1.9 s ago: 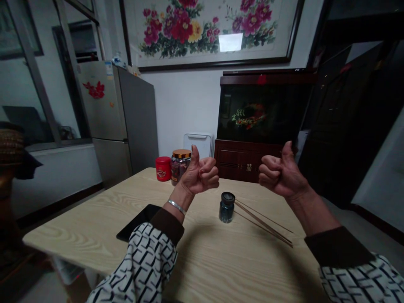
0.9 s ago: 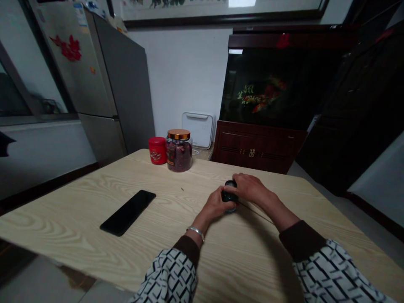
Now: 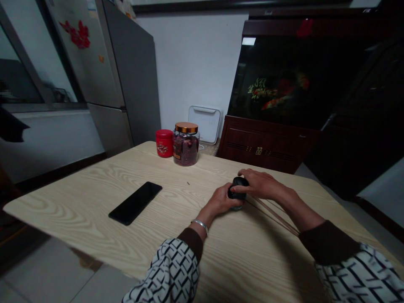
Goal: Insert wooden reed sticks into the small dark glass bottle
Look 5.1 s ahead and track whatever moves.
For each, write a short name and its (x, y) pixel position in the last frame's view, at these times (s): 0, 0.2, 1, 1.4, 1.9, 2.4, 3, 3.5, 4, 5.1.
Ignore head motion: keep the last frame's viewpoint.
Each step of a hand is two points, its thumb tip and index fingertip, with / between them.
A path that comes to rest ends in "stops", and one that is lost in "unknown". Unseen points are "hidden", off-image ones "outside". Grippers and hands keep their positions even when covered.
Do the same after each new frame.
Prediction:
round dark bottle cap: (241, 183) (242, 183) (257, 193) (242, 218) (237, 219) stops
wooden reed stick: hidden hidden hidden hidden (264, 210) (277, 168) (271, 160) (249, 164) stops
wooden reed stick: hidden hidden hidden hidden hidden hidden hidden hidden (269, 202) (272, 156)
right hand: (238, 190)/(237, 175) (238, 193)/(232, 172) (257, 195)/(255, 183) (245, 223)/(250, 215) (268, 209)/(265, 213) (276, 167)/(277, 169) (267, 163)/(268, 164) (255, 175)/(255, 177) (272, 199)/(272, 201) (262, 166)/(263, 167)

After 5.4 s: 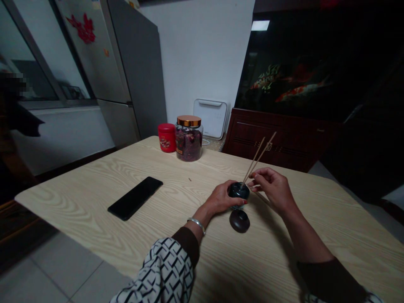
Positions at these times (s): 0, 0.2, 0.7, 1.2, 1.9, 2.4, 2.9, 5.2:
wooden reed stick: hidden hidden (275, 209) (306, 157) (266, 161) hidden hidden hidden
wooden reed stick: hidden hidden hidden hidden hidden (273, 207) (275, 203) (264, 159)
right hand: (254, 172)/(256, 174) (267, 188)/(268, 189) (275, 208)/(273, 208) (300, 159)/(302, 161) (258, 169)/(260, 170) (275, 205)/(274, 205) (277, 202)/(278, 205) (275, 212)/(274, 214)

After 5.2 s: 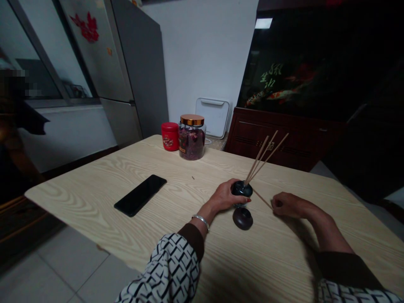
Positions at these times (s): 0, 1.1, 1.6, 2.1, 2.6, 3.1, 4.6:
wooden reed stick: (277, 212) (289, 152) (269, 159) (270, 160) (270, 160) (270, 160) hidden
wooden reed stick: hidden (280, 218) (280, 218) (277, 213) (288, 177) (300, 148) (265, 158)
right hand: (277, 211)/(276, 212) (269, 165)/(273, 166) (254, 179)/(256, 182) (281, 216)/(278, 215) (289, 179)/(291, 181) (279, 162)/(283, 162) (254, 212)/(258, 210)

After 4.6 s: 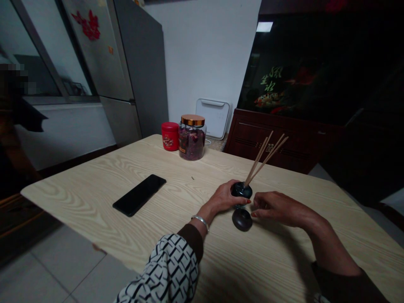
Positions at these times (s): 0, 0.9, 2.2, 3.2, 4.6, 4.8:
small dark glass bottle: (241, 194) (241, 178) (265, 187) (265, 187) (237, 191) (238, 193)
bunch of wooden reed sticks: (263, 158) (263, 158) (263, 158) (263, 158) (255, 156) (297, 140)
left hand: (250, 202)/(244, 184) (231, 187)/(232, 186) unknown
right hand: (254, 213)/(258, 211) (239, 182)/(246, 176) unknown

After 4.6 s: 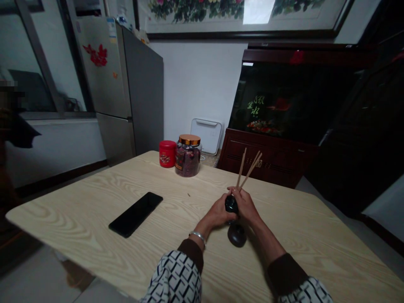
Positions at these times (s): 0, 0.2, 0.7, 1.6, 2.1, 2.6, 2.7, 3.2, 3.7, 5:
small dark glass bottle: (232, 207) (233, 209) (231, 209) (236, 214) (235, 214) (236, 214) (236, 214) (235, 214) (235, 214) (249, 226)
round dark bottle cap: (237, 235) (237, 235) (237, 235) (243, 194) (241, 198) (241, 199) (242, 201) (241, 201) (241, 201) (253, 208)
bunch of wooden reed sticks: (246, 174) (278, 161) (265, 218) (276, 230) stops
left hand: (239, 219)/(236, 198) (240, 220)/(235, 201) (240, 220)/(235, 200) (242, 226)/(239, 205) (241, 225)/(240, 203) (241, 226)/(241, 204) (242, 226)/(240, 204) (242, 226)/(240, 203) (241, 225)/(241, 202) (216, 154)/(219, 187)
right hand: (233, 186)/(230, 191) (260, 169)/(257, 177) (268, 225)/(270, 223) (241, 194)/(248, 190) (241, 206)/(236, 190) (232, 198)/(244, 195) (234, 190)/(240, 185) (246, 192)/(244, 183) (241, 208)/(235, 195) (343, 170)/(322, 204)

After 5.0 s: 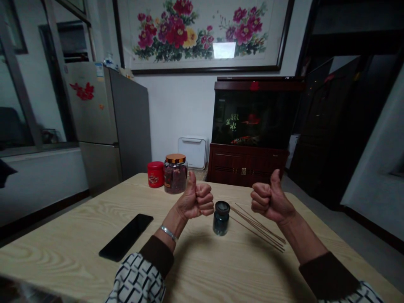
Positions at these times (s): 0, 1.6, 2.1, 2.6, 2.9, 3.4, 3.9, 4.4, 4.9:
round dark bottle cap: (222, 207) (221, 206) (221, 205) (220, 197) (233, 202) (225, 236) (222, 242) stops
wooden reed stick: hidden hidden hidden hidden hidden hidden (245, 226) (247, 227) (243, 177)
left hand: (192, 169)/(197, 195) (227, 228)/(224, 212) (227, 228)/(223, 212) (228, 227)/(223, 214) (227, 226)/(222, 212) (226, 223)/(218, 210) stops
right hand: (275, 169)/(268, 195) (218, 217)/(214, 196) (219, 213)/(218, 201) (223, 204)/(214, 192) (233, 203)/(234, 195) (224, 242)/(231, 235) (244, 225)/(243, 226) (249, 224)/(249, 228) (237, 184)/(239, 185)

